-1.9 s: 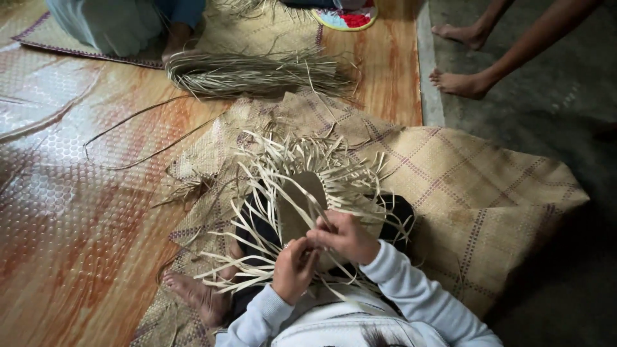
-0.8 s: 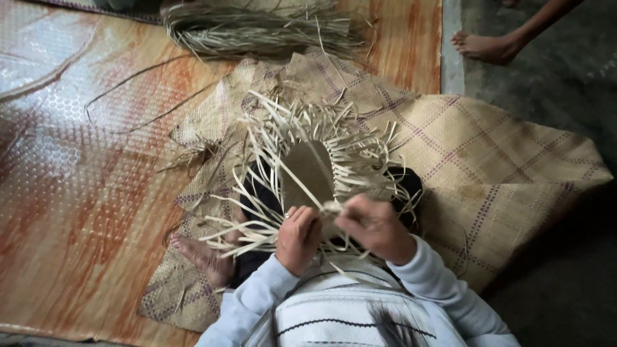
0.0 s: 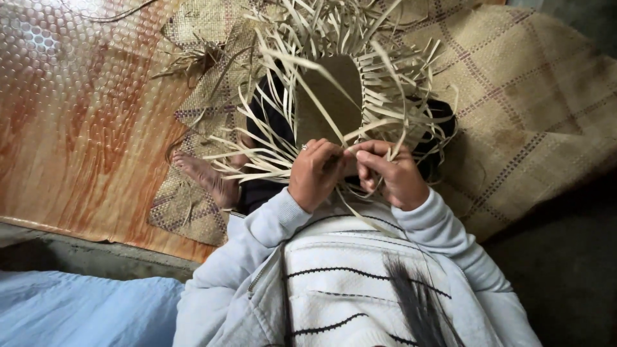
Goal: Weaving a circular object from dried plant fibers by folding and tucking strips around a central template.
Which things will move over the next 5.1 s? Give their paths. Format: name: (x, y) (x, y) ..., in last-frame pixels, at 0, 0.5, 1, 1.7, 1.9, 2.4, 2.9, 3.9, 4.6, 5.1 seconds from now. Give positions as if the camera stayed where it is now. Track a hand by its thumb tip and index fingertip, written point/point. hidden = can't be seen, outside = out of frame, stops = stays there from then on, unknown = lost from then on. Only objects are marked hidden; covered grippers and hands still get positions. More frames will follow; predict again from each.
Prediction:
woven straw basket with loose fiber strips: (337, 101) (341, 101) (340, 101) (340, 106) (342, 105) (340, 101) (341, 99) (344, 108) (349, 103) (350, 107)
left hand: (348, 161)/(343, 158) (347, 153)/(337, 159) (339, 159)/(333, 150) (353, 157)/(340, 161) (353, 160)/(338, 166) (345, 142)/(339, 142) (343, 130)/(348, 119) unknown
right hand: (362, 152)/(355, 149) (347, 137)/(348, 126) (359, 187)/(377, 183) (363, 155)/(365, 166) (373, 137)/(372, 146) (378, 142)/(377, 136) (535, 196)/(600, 187) (367, 197)/(371, 187) (373, 136)/(383, 128) (336, 187)/(339, 183)

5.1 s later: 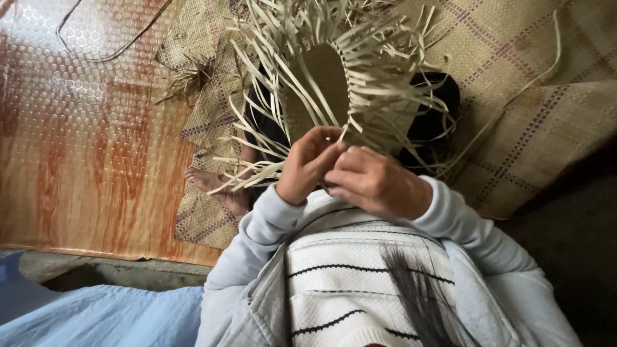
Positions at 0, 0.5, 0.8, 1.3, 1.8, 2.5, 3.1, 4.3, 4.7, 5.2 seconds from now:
woven straw basket with loose fiber strips: (333, 98) (334, 96) (335, 94) (333, 93) (330, 92) (327, 97) (321, 93) (328, 82) (332, 88) (326, 82)
left hand: (339, 145)/(345, 132) (287, 161)/(294, 143) (172, 178)/(182, 188) (336, 133)/(329, 137) (344, 128)/(334, 146) (344, 130)/(321, 143) (310, 139)/(314, 131) (315, 119)/(315, 120) (274, 121)/(284, 123) (317, 126)/(311, 127)
right hand: (332, 182)/(333, 177) (362, 118)/(351, 110) (354, 117)/(355, 115) (346, 125)/(353, 116) (350, 132)/(362, 129) (365, 158)/(374, 161) (395, 168)/(395, 165) (335, 203)/(323, 194) (339, 183)/(329, 176) (337, 185)/(324, 172)

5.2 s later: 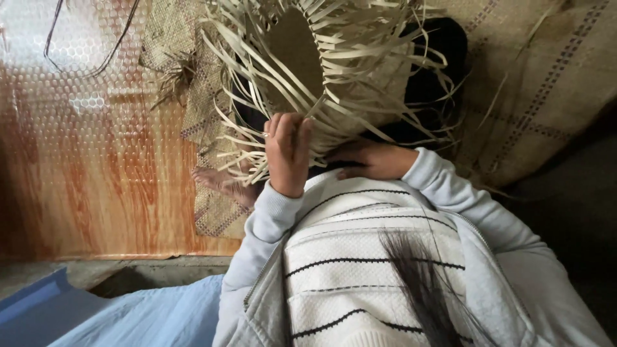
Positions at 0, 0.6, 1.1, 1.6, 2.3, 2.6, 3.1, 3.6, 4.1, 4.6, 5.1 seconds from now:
woven straw basket with loose fiber strips: (313, 69) (313, 73) (310, 75) (312, 84) (305, 80) (307, 84) (307, 79) (304, 73) (319, 85) (318, 91) (303, 91)
left hand: (310, 121)/(304, 122) (311, 138)/(312, 146) (308, 139)/(311, 144) (311, 139)/(310, 150) (318, 135)/(314, 138) (314, 135)/(311, 139) (314, 128)/(313, 128) (326, 126)/(321, 122) (326, 127)/(327, 126) (341, 135)/(344, 134) (311, 129)/(310, 126)
right hand: (342, 178)/(328, 165) (309, 126)/(313, 116) (330, 162)/(329, 158) (328, 173)/(327, 167) (335, 126)/(336, 134) (334, 129)/(338, 134) (428, 34)/(471, 15) (336, 134)/(333, 103) (324, 107)/(329, 111) outside outside

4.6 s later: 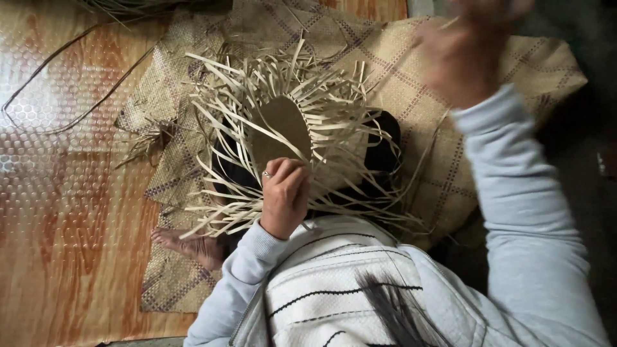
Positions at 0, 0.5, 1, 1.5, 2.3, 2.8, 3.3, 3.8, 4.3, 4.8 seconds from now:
woven straw basket with loose fiber strips: (294, 143) (281, 144) (280, 135) (279, 143) stops
left hand: (312, 176)/(314, 175) (286, 174)/(286, 171) (288, 177)/(288, 169) (284, 188)/(285, 188) (287, 193)/(287, 195) (291, 195)/(289, 197) (290, 189)/(289, 193) (298, 190)/(292, 191) (296, 196)/(292, 192) (290, 187)/(288, 189)
right hand: (432, 27)/outside (501, 79)/(500, 102) (305, 142)/(314, 154) (317, 192)/(309, 190) (286, 192)/(288, 191) (308, 234)/(303, 232) (301, 194)/(306, 193) (305, 186)/(302, 188) (290, 173)/(297, 178) unknown

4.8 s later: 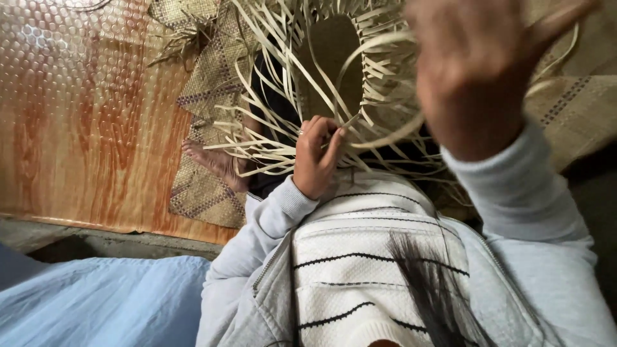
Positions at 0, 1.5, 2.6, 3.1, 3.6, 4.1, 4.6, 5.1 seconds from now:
left hand: (345, 132)/(342, 134) (355, 132)/(350, 133) (356, 132)/(348, 139) (349, 141)/(352, 123) (357, 136)/(352, 131) (359, 138)/(352, 133) (354, 133)/(349, 125) (351, 111)/(368, 91)

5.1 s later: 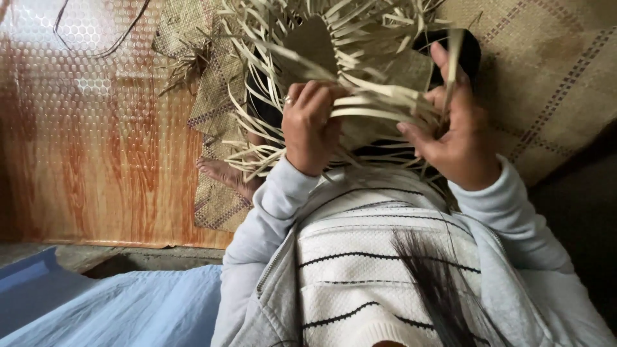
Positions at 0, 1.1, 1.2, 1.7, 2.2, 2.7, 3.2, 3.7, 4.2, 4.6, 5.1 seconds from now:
woven straw basket with loose fiber strips: (333, 75) (336, 79) (336, 79) (331, 75) (329, 78) (330, 79) (343, 80) (341, 81) (345, 82) (332, 73) (330, 76)
left hand: (333, 110)/(344, 89) (39, 43)/(46, 33) (127, 34)/(124, 38) (338, 116)/(337, 112) (324, 139)/(330, 126) (227, 173)/(235, 172) (323, 111)/(310, 110) (341, 125)/(335, 115) (334, 143)/(334, 138) (314, 127)/(316, 125) (308, 132)/(310, 136)
right hand: (407, 117)/(445, 51) (484, 172)/(497, 154) (478, 174)/(504, 154) (375, 117)/(380, 99) (356, 159)/(360, 146) (333, 103)/(354, 94) (328, 77)/(371, 72) (328, 107)/(367, 104) (314, 123)/(347, 108) (314, 37)/(315, 29) (361, 117)/(361, 117)

